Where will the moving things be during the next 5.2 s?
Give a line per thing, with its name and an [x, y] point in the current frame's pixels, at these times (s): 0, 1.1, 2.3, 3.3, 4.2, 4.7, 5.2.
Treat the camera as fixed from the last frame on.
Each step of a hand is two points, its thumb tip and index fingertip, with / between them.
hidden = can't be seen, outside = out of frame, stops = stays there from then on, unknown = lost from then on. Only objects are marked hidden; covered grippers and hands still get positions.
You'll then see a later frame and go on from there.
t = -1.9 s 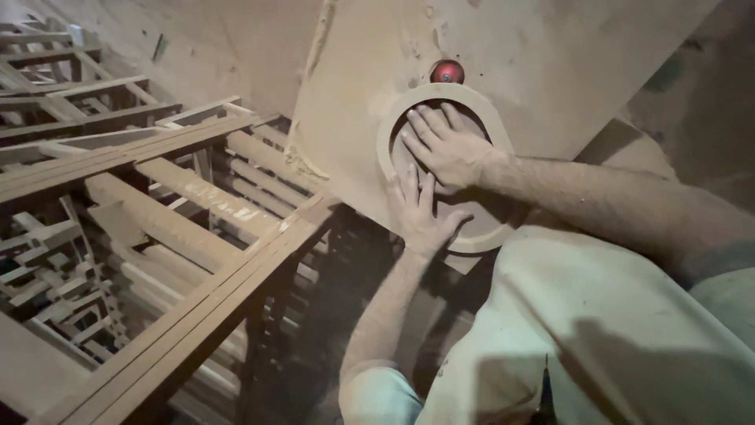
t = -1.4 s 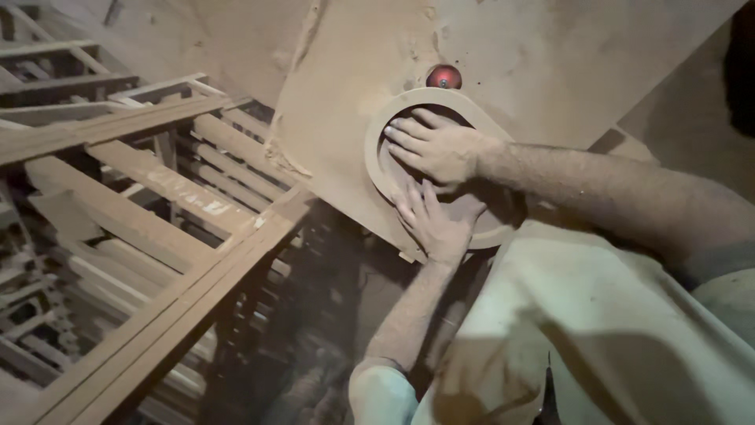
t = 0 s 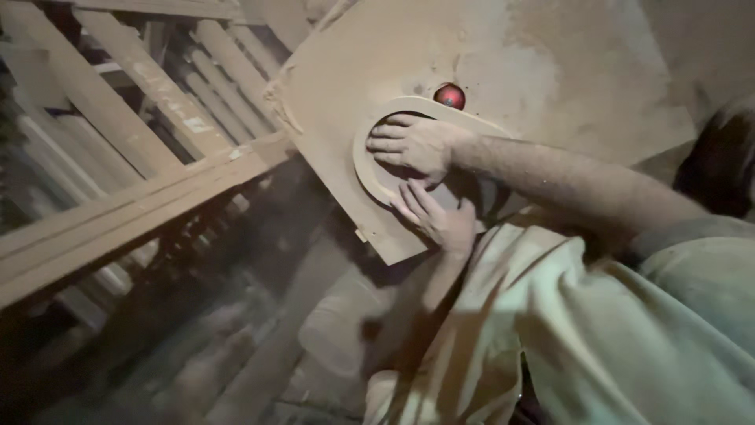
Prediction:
oval wooden tray: [439, 168] [437, 156] [410, 144] [417, 168] [424, 172] [433, 172] [434, 168]
left hand: [459, 194]/[411, 178] [428, 218]/[420, 187] [393, 209]/[378, 186] [435, 232]/[413, 216] [468, 217]/[456, 216] [473, 221]/[460, 217] [403, 202]/[405, 157]
right hand: [417, 188]/[378, 154] [429, 180]/[411, 130] [398, 171]/[376, 116] [405, 188]/[369, 163] [405, 203]/[381, 200] [419, 194]/[423, 127] [421, 184]/[415, 122]

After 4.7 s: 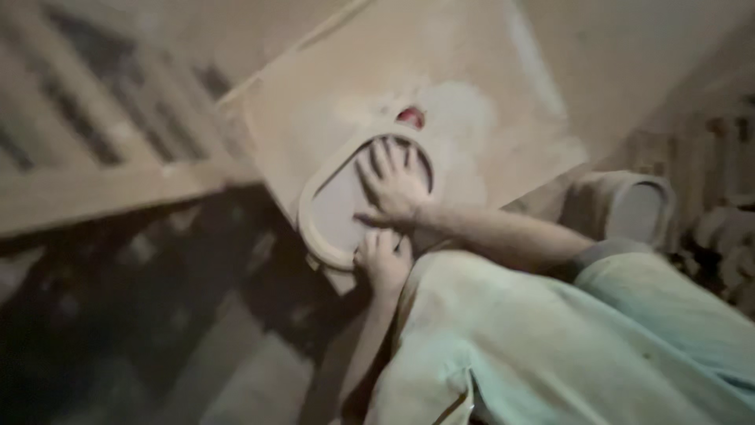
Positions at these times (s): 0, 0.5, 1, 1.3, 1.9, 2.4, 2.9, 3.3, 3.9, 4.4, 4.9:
oval wooden tray: [369, 196] [370, 193] [370, 194] [370, 198] [377, 203] [390, 199] [392, 192] [388, 196] [383, 203] [376, 199] [347, 171]
left hand: [405, 240]/[393, 236] [340, 228]/[344, 183] [343, 226]/[339, 181] [349, 238]/[335, 194] [374, 250]/[348, 216] [401, 242]/[367, 219] [401, 239]/[374, 212] [409, 254]/[377, 221] [352, 269]/[358, 241] [352, 264]/[349, 239] [345, 243]/[333, 218]
right hand: [357, 216]/[360, 157] [359, 206]/[354, 151] [357, 213]/[351, 158] [356, 221]/[341, 167] [375, 226]/[339, 185] [387, 219]/[348, 189] [376, 202]/[375, 168] [373, 207]/[377, 162] [364, 208]/[368, 161] [356, 204]/[357, 157] [329, 179]/[316, 137]

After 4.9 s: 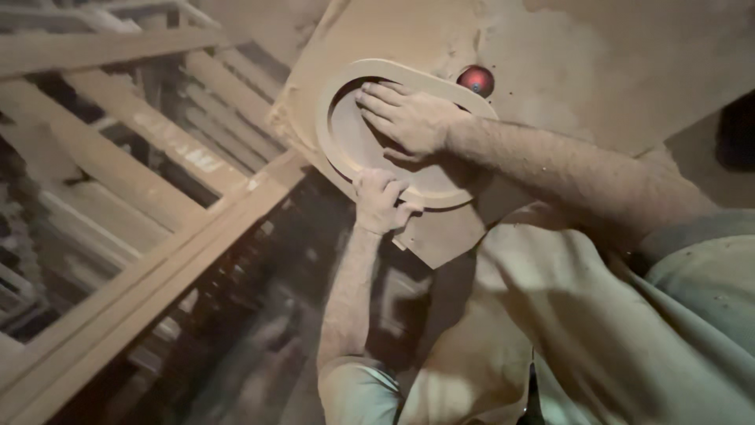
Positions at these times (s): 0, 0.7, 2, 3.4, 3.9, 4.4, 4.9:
oval wooden tray: [407, 133] [394, 125] outside [420, 318] [373, 333] [375, 342] [375, 342]
left hand: [423, 206]/[405, 185] [435, 176]/[418, 166] [448, 223]/[428, 211] [431, 347]/[430, 333] [391, 354]/[395, 343] [420, 327]/[412, 326] [518, 264]/[503, 256]
right hand: [390, 151]/[365, 110] [391, 147]/[371, 99] outside [603, 245]/[603, 229] [574, 257]/[583, 237] [639, 297]/[646, 290] outside

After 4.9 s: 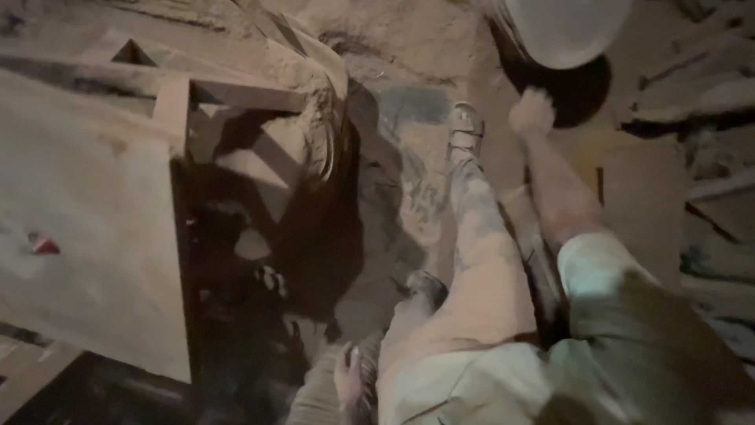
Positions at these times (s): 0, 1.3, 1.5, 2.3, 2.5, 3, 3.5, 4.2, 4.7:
oval wooden tray: [569, 21] [218, 248] [212, 233] [171, 217] [174, 217] [174, 228] [167, 234] [153, 239] [156, 246]
left hand: [360, 339]/[355, 332] [232, 334]/[219, 325] [221, 312]/[224, 306] [167, 318]/[139, 297] [166, 316]/[142, 292] [163, 324]/[145, 297] [158, 323]/[139, 298] [137, 323]/[121, 300] [145, 320]/[126, 303]
right hand: [515, 94]/[529, 79] [184, 349]/[142, 324] [182, 318]/[145, 285] [108, 304]/[63, 259] [105, 299]/[63, 252] [97, 298]/[55, 253] [90, 294]/[51, 252] [85, 291]/[46, 249] [91, 296]/[45, 260]

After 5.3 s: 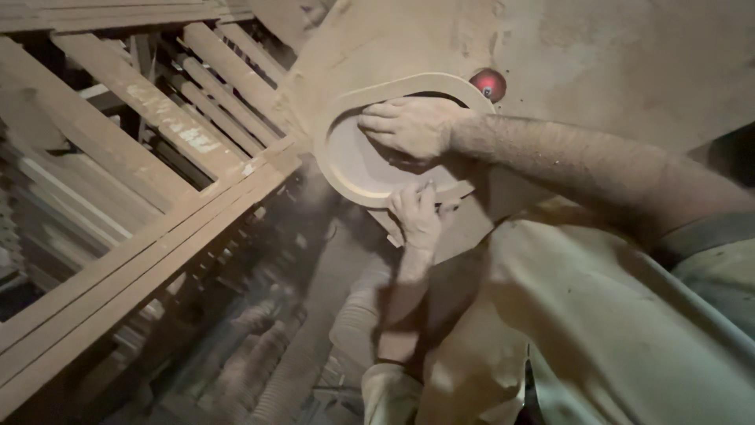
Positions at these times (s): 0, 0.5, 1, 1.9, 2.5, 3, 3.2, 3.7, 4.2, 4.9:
oval wooden tray: [405, 139] [418, 151] [414, 141] [427, 156] [431, 167] [446, 170] [452, 170] [457, 163] [494, 163] [478, 167]
left hand: [458, 198]/[432, 180] [481, 186]/[467, 174] [473, 170]/[457, 164] [398, 191]/[382, 128] [417, 206]/[382, 146] [455, 214]/[398, 170] [469, 212]/[406, 175] [479, 200]/[409, 176] [504, 203]/[449, 179] [472, 219]/[464, 219]
right hand: [395, 159]/[365, 129] [410, 166]/[382, 161] [396, 158]/[395, 99] [414, 175]/[398, 126] [428, 188]/[396, 143] [446, 191]/[404, 162] [452, 191]/[405, 167] [450, 181]/[407, 170] [476, 178]/[478, 129] [449, 180]/[443, 130]

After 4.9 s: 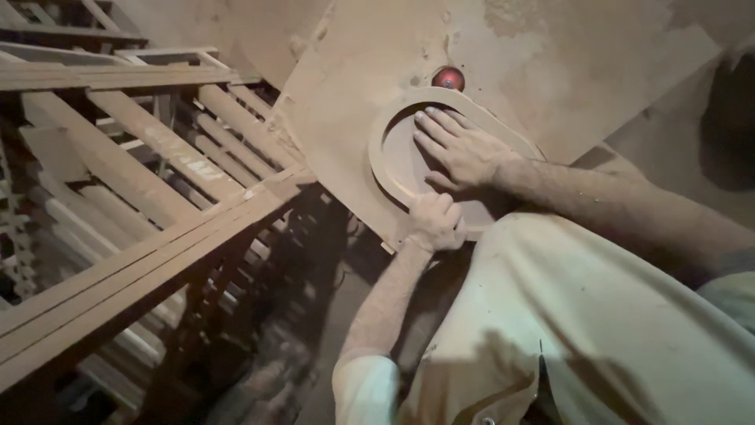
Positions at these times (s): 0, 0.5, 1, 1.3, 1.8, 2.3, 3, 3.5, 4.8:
oval wooden tray: [458, 163] [444, 157] [438, 158] [435, 160] [437, 166] [433, 168] [448, 152] [427, 154] [417, 165]
left hand: [461, 218]/[453, 217] [463, 209]/[454, 214] [469, 203]/[459, 209] [473, 200]/[463, 207] [483, 194]/[477, 203] [494, 185]/[491, 194] [484, 181]/[479, 183] [388, 171]/[375, 137] [391, 193]/[373, 169]
right hand: [432, 178]/[420, 131] [422, 174]/[401, 132] [419, 180]/[391, 143] [421, 185]/[385, 153] [431, 196]/[381, 174] [431, 199]/[386, 191] [453, 165]/[437, 127] [423, 172]/[397, 140] [414, 180]/[381, 157]

